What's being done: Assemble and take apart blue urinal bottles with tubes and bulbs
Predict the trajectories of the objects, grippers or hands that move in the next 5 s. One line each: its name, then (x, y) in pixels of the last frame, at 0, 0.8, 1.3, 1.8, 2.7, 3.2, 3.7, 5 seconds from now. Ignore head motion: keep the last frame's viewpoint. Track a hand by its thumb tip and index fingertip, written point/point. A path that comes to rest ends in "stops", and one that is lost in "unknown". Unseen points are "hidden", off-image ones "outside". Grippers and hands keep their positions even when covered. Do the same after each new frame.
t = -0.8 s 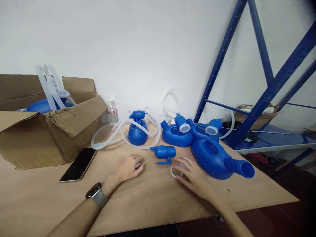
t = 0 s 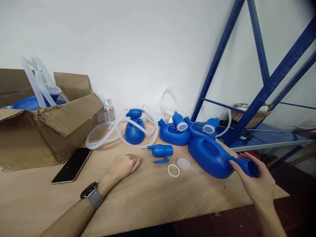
blue urinal bottle: (212, 157) (224, 157) stops
long translucent corrugated tube: (118, 123) (118, 123) (118, 123) (118, 123) (120, 118) (125, 118) (124, 119) (126, 121)
left hand: (139, 158)/(135, 165) (138, 160)/(137, 161) (142, 169)/(142, 159) (135, 162)/(132, 151) (124, 113)/(123, 109) (128, 111)/(130, 108) (125, 109)/(129, 108) (126, 112)/(129, 112)
right hand: (230, 159)/(243, 151) (219, 157)/(235, 146) (142, 131)/(140, 124) (135, 114)/(139, 108) (141, 114)/(141, 119) (142, 110)/(140, 116) (141, 111)/(142, 117) (144, 112)/(144, 117)

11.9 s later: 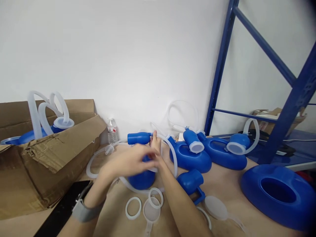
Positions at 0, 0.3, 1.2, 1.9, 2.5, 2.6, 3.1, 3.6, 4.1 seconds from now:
long translucent corrugated tube: (136, 190) (132, 165) (133, 163) (134, 162) (132, 164) (132, 166) (131, 183) (131, 183) (129, 181)
left hand: (158, 162)/(161, 159) (135, 138)/(132, 132) (136, 139)/(133, 135) (138, 140)/(134, 136) (137, 140)/(133, 133) (138, 141)/(134, 133) (139, 143)/(135, 135) stops
right hand: (154, 129)/(151, 141) (144, 129)/(144, 137) (145, 132)/(147, 137) (145, 131)/(147, 136) (154, 127)/(151, 128) (159, 126)/(154, 127) (165, 127)/(159, 132) stops

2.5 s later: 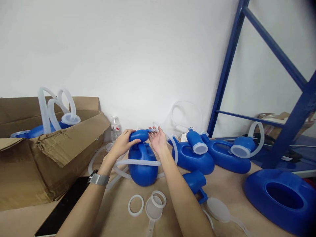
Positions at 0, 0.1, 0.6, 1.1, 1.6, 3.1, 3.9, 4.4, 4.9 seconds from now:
blue urinal bottle: (143, 165) (143, 165) (143, 165) (143, 165) (143, 165) (143, 165) (143, 165) (138, 169) (144, 166)
blue flared funnel cup with hook: (139, 136) (140, 136) (141, 137) (142, 138) (141, 138) (139, 137) (138, 137) (137, 139) (136, 151)
long translucent corrugated tube: (137, 162) (137, 164) (136, 181) (135, 180) (133, 179) (134, 184) (132, 178) (114, 180) (114, 180)
left hand: (140, 138)/(137, 132) (142, 140)/(138, 132) (142, 142)/(138, 134) (144, 142)/(140, 135) (143, 140)/(139, 134) (141, 138)/(137, 134) (141, 138)/(136, 133) (139, 142)/(135, 135) (140, 160)/(138, 143)
right hand: (158, 126)/(154, 128) (162, 126)/(158, 127) (168, 127)/(162, 132) (170, 130)/(164, 134) (170, 128)/(163, 134) (167, 125)/(163, 133) (154, 126)/(150, 128) (137, 147)/(145, 133) (145, 141)/(145, 139)

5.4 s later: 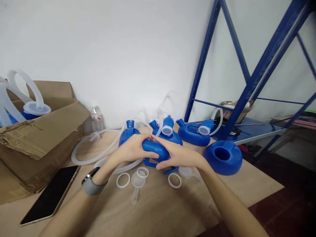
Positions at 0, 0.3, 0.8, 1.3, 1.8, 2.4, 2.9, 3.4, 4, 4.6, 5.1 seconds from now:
white plastic ring: (123, 180) (123, 180) (123, 180) (123, 180) (123, 180) (123, 180) (123, 180) (123, 180) (118, 187) (118, 185) (118, 185)
white plastic ring: (174, 180) (174, 180) (174, 180) (174, 180) (174, 180) (174, 180) (174, 180) (171, 193) (145, 198) (147, 194) (147, 194)
translucent lid with strap: (186, 172) (186, 172) (186, 172) (186, 172) (186, 172) (186, 172) (186, 172) (171, 185) (157, 183) (142, 181) (142, 181)
blue urinal bottle: (129, 136) (129, 136) (129, 136) (129, 136) (129, 136) (129, 136) (129, 136) (129, 136) (129, 136) (125, 143) (124, 145)
blue flared funnel cup with hook: (156, 151) (190, 144) (190, 149) (191, 154) (196, 155) (188, 158) (185, 160) stops
long translucent corrugated tube: (106, 152) (106, 152) (106, 152) (106, 152) (106, 152) (106, 152) (106, 152) (92, 169) (121, 175) stops
left hand: (159, 155)/(156, 143) (163, 152)/(159, 139) (136, 171)/(138, 165) (127, 166)/(130, 164) (128, 167)/(131, 167) (130, 169)/(132, 169) (128, 169)/(133, 164) (114, 168)/(120, 163) (118, 170)/(118, 168) (129, 135)/(126, 126) (121, 138)/(124, 134)
right hand: (157, 165)/(150, 135) (186, 147)/(195, 134) (187, 152)/(196, 142) (188, 162)/(187, 153) (194, 162)/(191, 152) (177, 162)/(184, 152) (178, 178)/(180, 159) (172, 187)/(167, 177) (132, 207)/(133, 178) (135, 134)/(135, 127) (127, 121)/(128, 123)

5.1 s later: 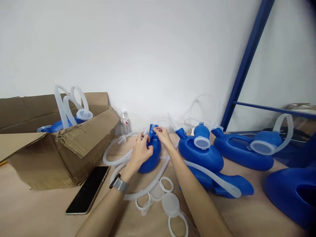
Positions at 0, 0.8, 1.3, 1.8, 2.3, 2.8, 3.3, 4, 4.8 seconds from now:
blue urinal bottle: (150, 153) (151, 155) (150, 154) (147, 160) (144, 161) (141, 162) (136, 161) (131, 161) (159, 159)
left hand: (147, 145)/(150, 141) (148, 145)/(154, 135) (147, 145)/(156, 134) (148, 148)/(159, 137) (148, 150)/(162, 142) (141, 147)/(153, 139) (135, 147)/(147, 139) (134, 144)/(144, 136) (149, 132)/(147, 127)
right hand: (153, 128)/(153, 129) (164, 118)/(162, 119) (153, 131)/(155, 117) (162, 114)/(158, 121) (172, 112)/(165, 119) (170, 115)/(165, 120) (156, 125)/(155, 132) (157, 121)/(157, 127) (146, 132)/(148, 111)

